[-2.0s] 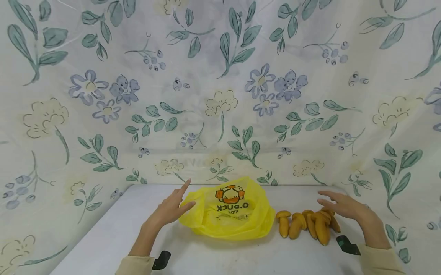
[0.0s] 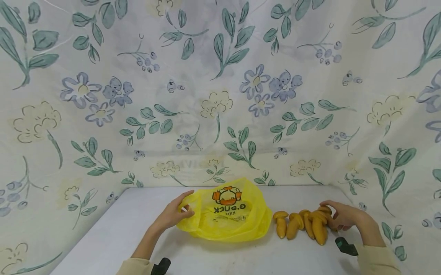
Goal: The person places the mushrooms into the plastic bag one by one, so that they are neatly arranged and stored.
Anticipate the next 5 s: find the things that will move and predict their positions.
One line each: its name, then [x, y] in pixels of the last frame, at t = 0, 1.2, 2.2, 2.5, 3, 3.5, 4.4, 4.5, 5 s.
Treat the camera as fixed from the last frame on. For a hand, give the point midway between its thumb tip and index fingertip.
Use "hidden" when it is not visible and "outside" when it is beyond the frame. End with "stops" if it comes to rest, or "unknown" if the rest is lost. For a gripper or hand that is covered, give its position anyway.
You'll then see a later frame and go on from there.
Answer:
yellow-brown mushroom: [330, 218] [331, 218] [331, 217] [332, 216] [333, 210] [332, 205] [318, 201] [316, 201] [306, 199]
right hand: [312, 214] [315, 214] [316, 213] [317, 211] [317, 205] [316, 200] [302, 198] [300, 198] [292, 197]

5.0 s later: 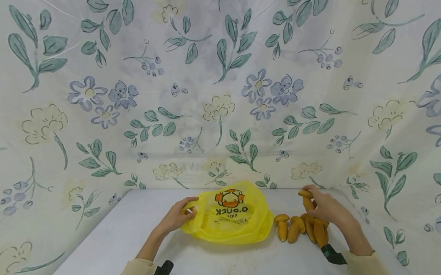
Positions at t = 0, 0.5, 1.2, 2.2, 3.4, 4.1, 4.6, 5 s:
yellow-brown mushroom: [308, 202] [301, 202] [292, 205] [284, 207] [249, 199] [236, 208] [230, 215] [221, 216]
right hand: [293, 200] [286, 200] [277, 203] [269, 204] [236, 196] [223, 206] [217, 212] [209, 214]

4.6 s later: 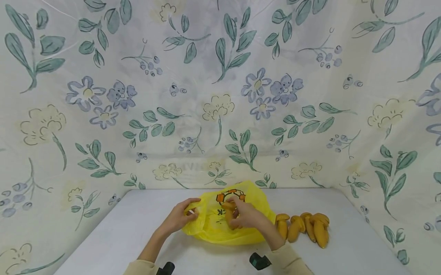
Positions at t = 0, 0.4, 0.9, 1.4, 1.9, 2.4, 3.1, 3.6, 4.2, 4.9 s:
yellow-brown mushroom: [229, 215] [221, 216] [219, 217] [216, 216] [213, 217] [214, 218] [216, 219] stops
right hand: [216, 212] [209, 214] [206, 213] [203, 212] [201, 213] [202, 214] [205, 213] [210, 213] [215, 213] [227, 209]

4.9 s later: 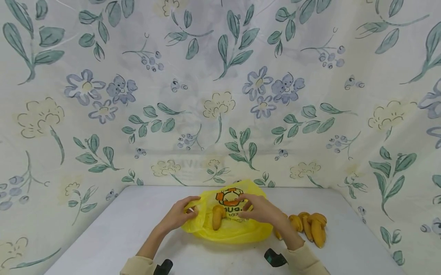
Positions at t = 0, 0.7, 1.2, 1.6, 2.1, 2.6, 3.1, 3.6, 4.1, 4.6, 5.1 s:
right hand: [226, 207] [242, 205] [255, 205] [263, 206] [268, 204] [275, 203] [282, 203] [290, 205] [298, 209] [301, 214] [303, 218]

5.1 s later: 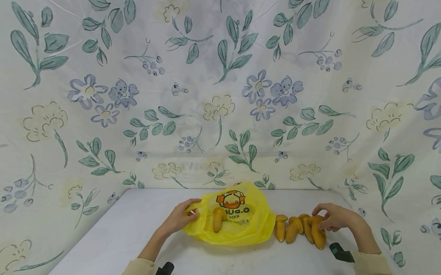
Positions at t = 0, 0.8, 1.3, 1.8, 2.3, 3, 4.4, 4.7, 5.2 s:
yellow-brown mushroom: [318, 232] [318, 232] [318, 232] [317, 229] [316, 226] [314, 222] [307, 218] [304, 219] [300, 220]
right hand: [303, 220] [303, 218] [304, 219] [304, 215] [304, 214] [302, 210] [294, 207] [292, 208] [287, 209]

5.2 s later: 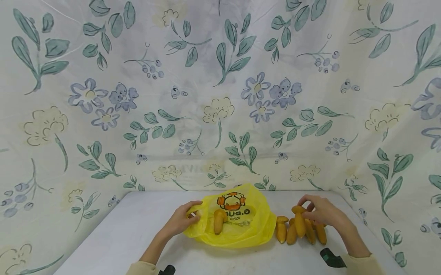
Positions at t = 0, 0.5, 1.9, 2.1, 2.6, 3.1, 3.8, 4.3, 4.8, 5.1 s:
yellow-brown mushroom: [300, 221] [297, 222] [291, 223] [290, 223] [285, 220] [273, 213] [258, 205] [248, 207] [240, 213] [237, 214]
right hand: [288, 210] [285, 212] [280, 212] [278, 211] [273, 210] [263, 203] [249, 196] [240, 197] [230, 203] [227, 204]

